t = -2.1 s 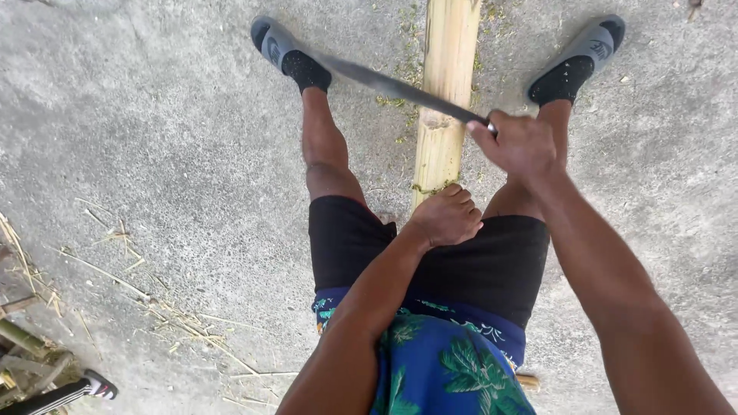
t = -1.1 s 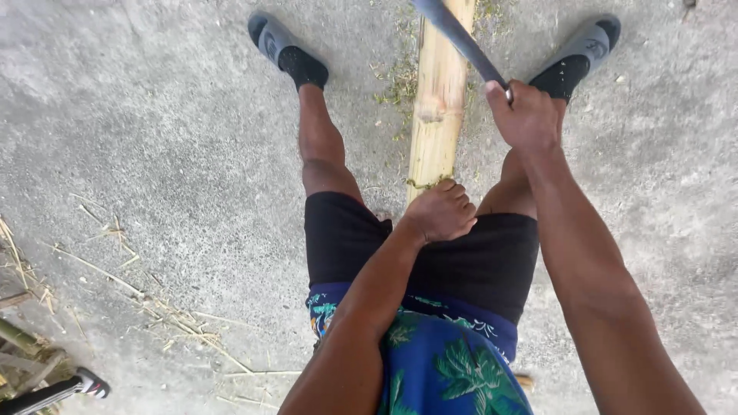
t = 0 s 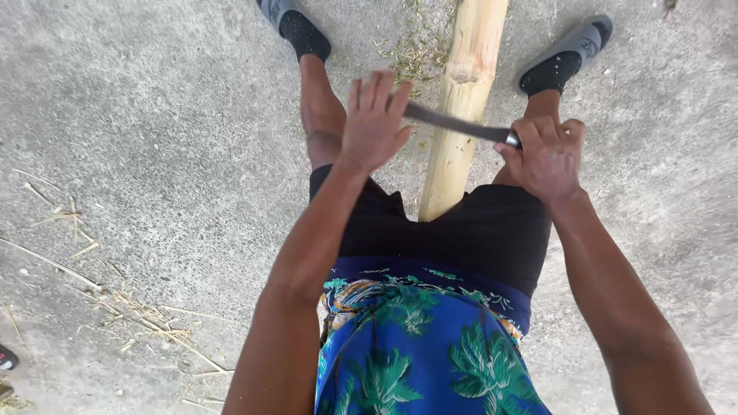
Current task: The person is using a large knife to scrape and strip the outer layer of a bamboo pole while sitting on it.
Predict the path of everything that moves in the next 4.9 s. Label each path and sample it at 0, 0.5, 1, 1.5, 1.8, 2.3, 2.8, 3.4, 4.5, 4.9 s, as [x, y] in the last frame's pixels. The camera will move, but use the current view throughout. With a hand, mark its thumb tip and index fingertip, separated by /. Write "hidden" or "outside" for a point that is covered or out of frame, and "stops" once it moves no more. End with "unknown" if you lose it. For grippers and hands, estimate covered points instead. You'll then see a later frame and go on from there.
large knife with dark handle: [464, 127] [468, 137] [467, 139] [470, 109] [469, 123] [472, 93] [469, 119] [471, 85] [466, 89] [465, 94]
left hand: [416, 128]/[412, 90] [412, 121]/[396, 125] [404, 126]/[403, 122] [404, 95]/[400, 98] [402, 101]/[397, 103] [404, 82]/[397, 87] [399, 97]/[395, 97] [396, 78]/[393, 77] [401, 83]/[395, 74] [400, 84]/[394, 84]
right hand: [497, 142]/[520, 131] [505, 134]/[537, 151] [508, 127]/[527, 132] [513, 92]/[538, 114] [527, 109]/[537, 120] [516, 94]/[539, 112] [522, 102]/[534, 120] [515, 96]/[526, 101] [521, 99]/[526, 94] [520, 113]/[525, 116]

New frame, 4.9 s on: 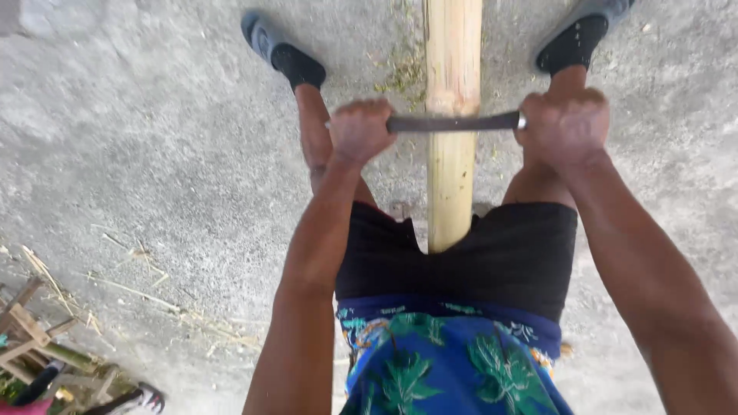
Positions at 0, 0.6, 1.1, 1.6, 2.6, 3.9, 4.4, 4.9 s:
large knife with dark handle: [464, 123] [469, 146] [452, 67] [484, 57] [442, 107] [446, 98] [479, 68] [466, 53]
left hand: [394, 126]/[387, 129] [389, 132]/[385, 132] [481, 220]/[478, 215] [500, 218]/[487, 219] [505, 225]/[489, 222] [506, 224]/[488, 221] [506, 224]/[485, 221] [509, 218]/[491, 215]
right hand: [528, 131]/[534, 134] [521, 145]/[533, 136] [492, 131]/[503, 142] [504, 109]/[513, 124] [497, 125]/[509, 134] [498, 124]/[514, 130] [502, 104]/[514, 118] [498, 114]/[514, 122]

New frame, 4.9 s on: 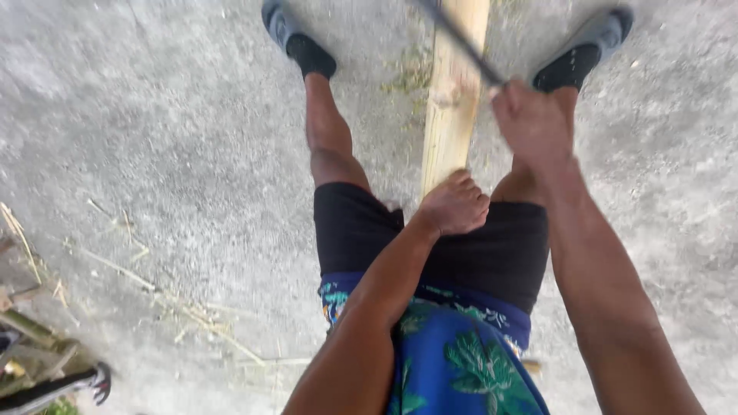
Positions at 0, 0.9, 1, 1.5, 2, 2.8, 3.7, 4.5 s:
large knife with dark handle: [465, 45] [437, 75] [486, 50] [442, 69] [468, 39] [428, 81] [422, 105] [447, 105]
right hand: [487, 106]/[502, 117] [470, 120]/[485, 128] [491, 97]/[505, 113] [482, 94]/[496, 105] [491, 85]/[504, 99] [469, 116]/[478, 124] [465, 135]/[479, 143] [484, 136]/[494, 146]

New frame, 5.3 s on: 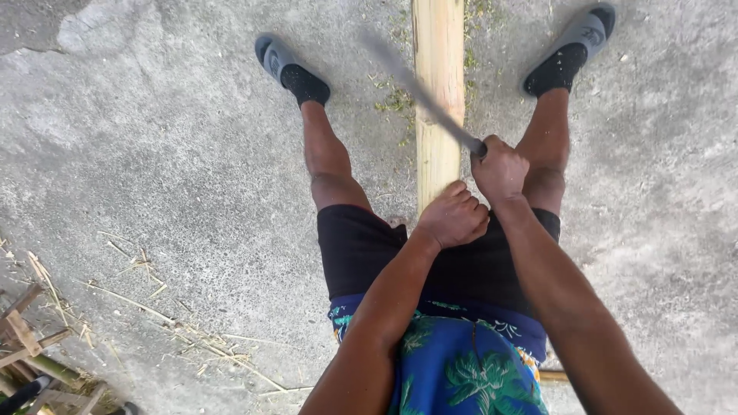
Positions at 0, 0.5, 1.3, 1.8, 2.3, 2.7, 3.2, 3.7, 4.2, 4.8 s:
large knife with dark handle: [435, 108] [459, 91] [426, 159] [437, 119] [452, 103] [436, 143] [455, 96] [456, 119] [459, 190] [458, 104]
left hand: [485, 218]/[469, 219] [487, 218]/[471, 221] [484, 233]/[470, 232] [482, 229]/[469, 229] [484, 220]/[473, 222] [456, 191]/[449, 171] [418, 112]/[392, 117] [422, 130]/[396, 131] [426, 199]/[403, 197] [428, 113]/[402, 114]
right hand: [475, 146]/[485, 150] [482, 133]/[503, 130] [459, 166]/[492, 163] [460, 157]/[485, 161] [472, 152]/[501, 153] [470, 163]/[497, 159] [474, 109]/[495, 104] [469, 124]/[495, 121] [470, 192]/[493, 191] [474, 108]/[498, 106]

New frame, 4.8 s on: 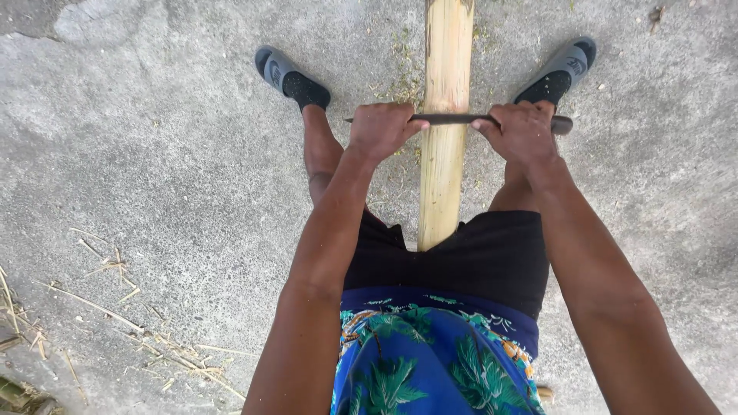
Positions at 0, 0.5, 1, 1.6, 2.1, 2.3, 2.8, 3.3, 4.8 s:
large knife with dark handle: [457, 119] [452, 205] [456, 124] [450, 198] [456, 122] [456, 126] [455, 206] [458, 127] [449, 115]
left hand: [428, 125]/[403, 125] [421, 210]/[395, 209] [423, 134]/[396, 131] [417, 206]/[393, 204] [428, 131]/[403, 128] [428, 131]/[405, 126] [423, 209]/[400, 204] [428, 134]/[407, 123] [412, 130]/[393, 130]
right hand: [471, 124]/[492, 125] [463, 205]/[485, 208] [466, 132]/[493, 138] [461, 198]/[483, 200] [470, 130]/[495, 138] [471, 130]/[494, 134] [466, 208]/[485, 207] [473, 137]/[500, 146] [457, 122]/[489, 136]

